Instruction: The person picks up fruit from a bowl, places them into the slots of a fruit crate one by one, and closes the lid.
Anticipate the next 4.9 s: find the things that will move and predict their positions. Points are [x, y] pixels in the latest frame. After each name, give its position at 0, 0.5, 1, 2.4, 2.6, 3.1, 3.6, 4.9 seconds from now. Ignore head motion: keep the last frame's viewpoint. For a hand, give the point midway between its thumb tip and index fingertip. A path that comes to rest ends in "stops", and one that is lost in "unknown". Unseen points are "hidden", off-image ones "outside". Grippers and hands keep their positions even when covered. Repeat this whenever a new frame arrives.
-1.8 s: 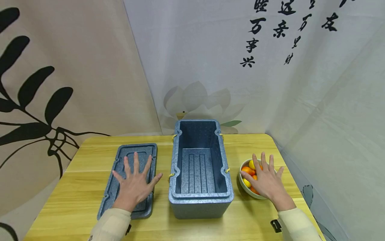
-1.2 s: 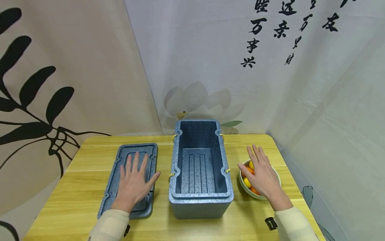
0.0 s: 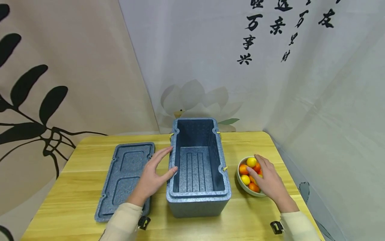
small yellow lemon: hidden hidden hidden [264, 181] [264, 181] [265, 179] [264, 169] [239, 135]
right hand: [248, 162] [252, 168] [255, 176] [258, 181] [258, 182] [259, 179] [259, 168] [236, 138]

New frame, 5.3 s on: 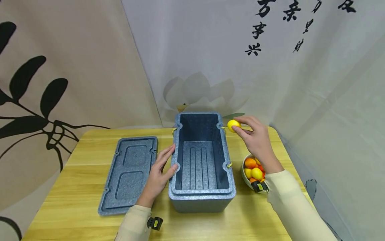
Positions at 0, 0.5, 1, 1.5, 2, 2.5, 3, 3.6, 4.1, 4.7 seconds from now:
small yellow lemon: [234, 125] [223, 121] [216, 119] [209, 120] [205, 121] [195, 142] stops
right hand: [230, 124] [221, 120] [213, 117] [204, 118] [201, 121] [203, 121] [218, 123] [226, 130] [239, 143] [251, 159]

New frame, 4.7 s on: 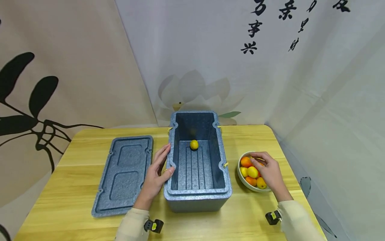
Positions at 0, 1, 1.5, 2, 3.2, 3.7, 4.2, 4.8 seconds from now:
small yellow lemon: [253, 172] [253, 172] [253, 172] [253, 172] [252, 156] [246, 145] [236, 135] [224, 124]
right hand: [247, 157] [247, 171] [246, 172] [246, 171] [247, 154] [241, 144] [232, 133] [220, 124]

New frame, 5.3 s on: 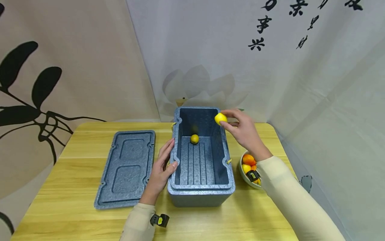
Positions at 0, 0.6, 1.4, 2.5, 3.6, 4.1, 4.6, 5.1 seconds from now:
small yellow lemon: [221, 119] [214, 118] [211, 117] [196, 155] stops
right hand: [217, 118] [210, 117] [206, 118] [209, 121] [229, 125] [243, 132] [246, 141] [250, 148]

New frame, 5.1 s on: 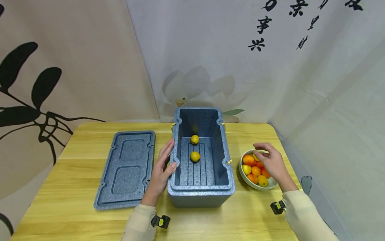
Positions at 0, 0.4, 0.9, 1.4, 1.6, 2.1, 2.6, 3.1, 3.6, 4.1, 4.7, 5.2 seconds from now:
small red-orange fruit: [248, 160] [248, 160] [248, 160] [248, 160] [248, 159] [248, 159] [248, 159] [250, 155] [250, 144] [245, 134] [241, 127] [234, 118]
right hand: [250, 149] [250, 153] [250, 155] [243, 159] [241, 159] [242, 159] [242, 159] [245, 154] [245, 144] [241, 134] [238, 127] [231, 119]

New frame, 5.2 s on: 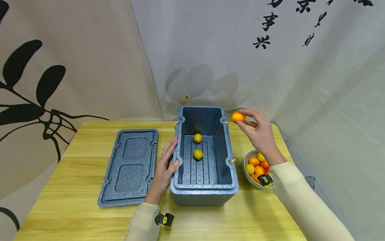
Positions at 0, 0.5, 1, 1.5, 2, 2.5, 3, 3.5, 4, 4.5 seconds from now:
small red-orange fruit: [238, 118] [233, 117] [226, 113] [220, 113] [218, 113] [216, 115] [210, 139] stops
right hand: [235, 118] [230, 117] [222, 112] [215, 113] [212, 114] [210, 115] [211, 117] [211, 118] [224, 121] [243, 133]

